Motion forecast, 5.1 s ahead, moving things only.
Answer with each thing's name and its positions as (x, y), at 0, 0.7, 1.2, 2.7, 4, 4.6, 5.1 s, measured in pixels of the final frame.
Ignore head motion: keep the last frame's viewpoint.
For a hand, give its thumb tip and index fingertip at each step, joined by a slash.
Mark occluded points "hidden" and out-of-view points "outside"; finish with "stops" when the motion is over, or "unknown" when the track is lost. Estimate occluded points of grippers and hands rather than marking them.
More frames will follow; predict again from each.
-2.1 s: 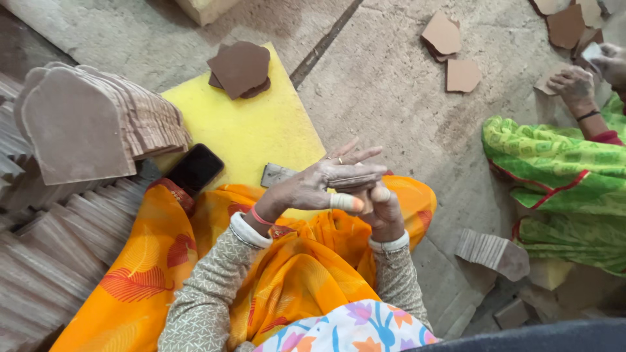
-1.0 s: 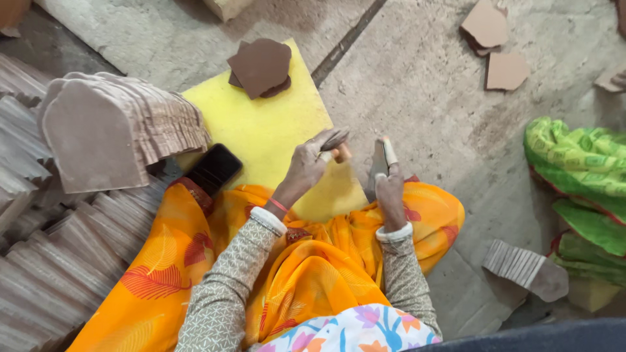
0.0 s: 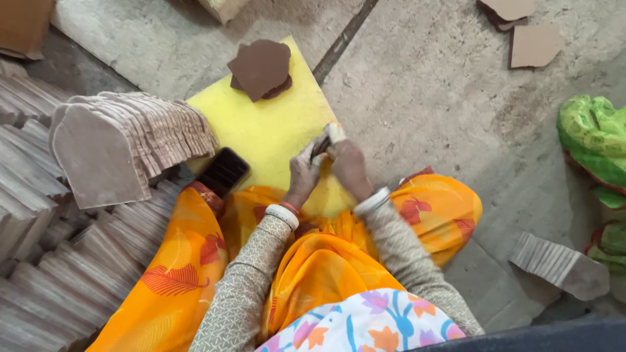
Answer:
round stepped stone knob: (321, 147) (323, 162) (327, 162) (335, 158) (341, 161) (329, 173) (322, 170)
grey sanding pad: (331, 133) (327, 148) (336, 144) (342, 144) (351, 149) (343, 155) (336, 148)
left hand: (322, 152)/(321, 135) (326, 164)/(327, 142) (341, 158)/(341, 150) (330, 165)/(335, 146) (340, 165)/(342, 148) (336, 166)/(338, 152) (333, 167)/(336, 151)
right hand: (331, 149)/(334, 129) (333, 167)/(332, 150) (340, 167)/(340, 147) (351, 164)/(344, 146) (353, 165)/(350, 153) (344, 174)/(344, 161) (335, 172)/(338, 154)

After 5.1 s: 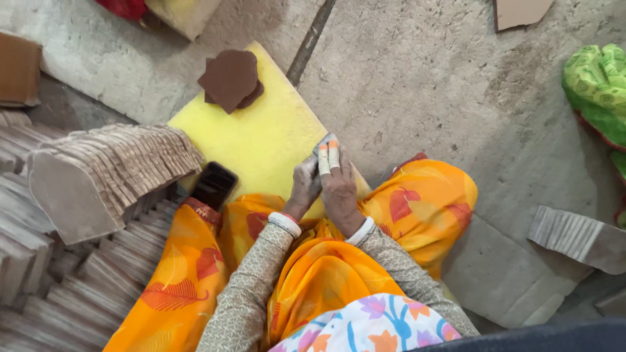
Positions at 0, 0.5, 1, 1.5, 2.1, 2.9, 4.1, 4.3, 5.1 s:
round stepped stone knob: (317, 168) (317, 169) (316, 166) (319, 165) (316, 161) (317, 153) (321, 153) (327, 150) (327, 150)
right hand: (330, 169)/(331, 150) (330, 177)/(325, 153) (334, 174)/(324, 151) (336, 173)/(326, 146) (328, 158)/(324, 141) (336, 164)/(333, 138) (333, 155)/(332, 141) (330, 150)/(331, 135) (331, 154)/(328, 126)

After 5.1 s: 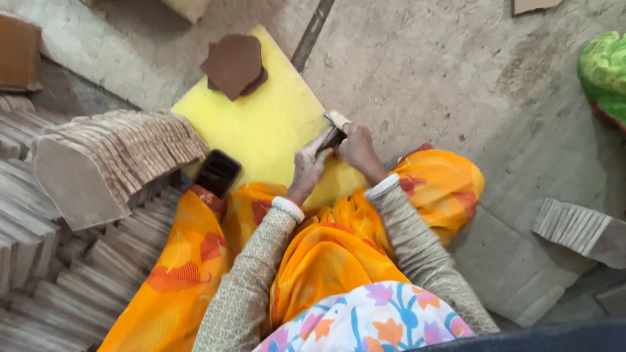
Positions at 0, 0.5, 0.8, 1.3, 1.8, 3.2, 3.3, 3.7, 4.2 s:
round stepped stone knob: (332, 139) (325, 139) (320, 143) (333, 126) (333, 118) (347, 118) (343, 118) (338, 116) (314, 129)
grey sanding pad: (333, 122) (325, 122) (328, 121) (348, 129) (369, 111) (367, 120) (357, 137) (360, 130) (330, 158)
left hand: (330, 150)/(330, 133) (325, 150)/(324, 133) (333, 138)/(333, 124) (315, 116)/(326, 110) (344, 126)/(341, 101) (355, 110)/(351, 96) (349, 109)/(343, 95) (345, 109)/(343, 97) (311, 127)/(313, 114)
right hand: (335, 142)/(333, 113) (332, 145)/(328, 115) (336, 149)/(334, 123) (351, 130)/(345, 106) (371, 100)/(380, 101) (365, 102)/(370, 99) (363, 106)/(362, 101) (358, 114)/(355, 102) (335, 140)/(340, 129)

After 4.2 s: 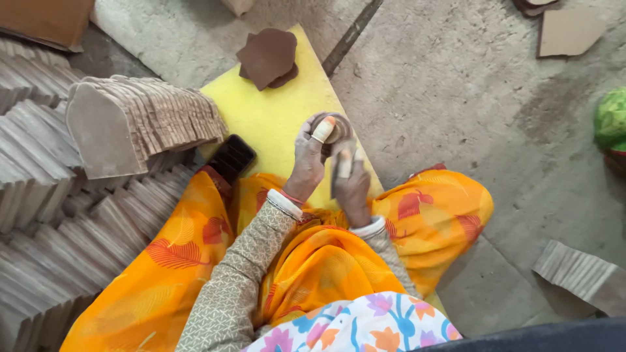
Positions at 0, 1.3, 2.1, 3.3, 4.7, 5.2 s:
round stepped stone knob: (332, 133) (347, 151) (355, 175) (336, 149) (302, 153) (326, 142)
grey sanding pad: (341, 164) (373, 126) (367, 137) (371, 152) (329, 157) (348, 138)
round stepped stone knob: hidden hidden (501, 59) (501, 59) (596, 1) hidden
left hand: (330, 129)/(333, 119) (362, 163)/(356, 137) (366, 183)/(361, 154) (339, 149)/(342, 134) (297, 132)/(323, 141) (320, 126)/(335, 124)
right hand: (350, 147)/(356, 139) (358, 120)/(370, 117) (351, 132)/(375, 113) (380, 132)/(388, 121) (588, 26)/(605, 23) (407, 112)/(412, 105)

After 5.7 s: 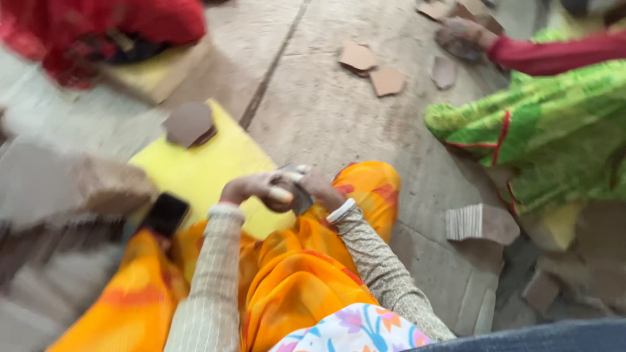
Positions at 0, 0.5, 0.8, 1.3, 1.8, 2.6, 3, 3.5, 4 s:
round stepped stone knob: (280, 194) (271, 159) (296, 176) (288, 178) (280, 186) (283, 160) (263, 156) (263, 158) (266, 165)
grey sanding pad: (299, 196) (301, 151) (319, 148) (293, 148) (311, 134) (308, 143) (272, 143) (271, 158) (280, 175)
left hand: (285, 200)/(304, 190) (273, 141)/(276, 141) (302, 169)/(293, 160) (272, 171)/(282, 166) (283, 186)/(277, 181) (283, 159)/(281, 158) (274, 150)/(272, 147) (273, 150)/(272, 147) (260, 159)/(265, 158)
right hand: (290, 184)/(277, 174) (289, 128)/(297, 129) (295, 130)/(314, 131) (282, 156)/(285, 148) (282, 150)/(294, 154) (298, 162)/(310, 164) (285, 146)/(298, 143) (285, 153)/(300, 153) (285, 188)/(296, 186)

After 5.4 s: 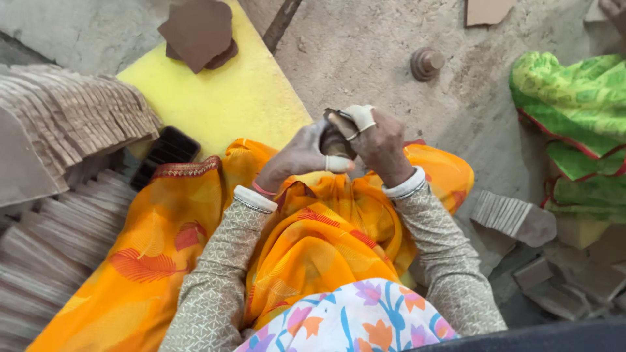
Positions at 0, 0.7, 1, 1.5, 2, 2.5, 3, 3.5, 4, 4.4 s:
round stepped stone knob: (337, 143) (320, 125) (315, 100) (237, 108) (232, 103) stops
grey sanding pad: (338, 119) (340, 159) (318, 158) (285, 146) stops
round stepped stone knob: (426, 64) (426, 64) (426, 64) (426, 68) (348, 109) (339, 124) (352, 152) (363, 143) (355, 165) (353, 163)
left hand: (351, 165)/(351, 132) (334, 132)/(331, 105) (298, 88)/(319, 81) (251, 108)/(214, 82) (340, 128)/(336, 92) (340, 114)/(353, 91) (332, 102)/(371, 127) (362, 156)/(365, 120) (375, 168)/(367, 145) (363, 166)/(363, 145)
right hand: (343, 124)/(349, 119) (340, 149)/(353, 151) (320, 140)/(323, 133) (423, 67)/(438, 44) (363, 112)/(363, 103) (338, 147)/(352, 129) (331, 170)/(356, 131) (380, 146)/(369, 115) (381, 164)/(365, 133) (394, 166)/(377, 129)

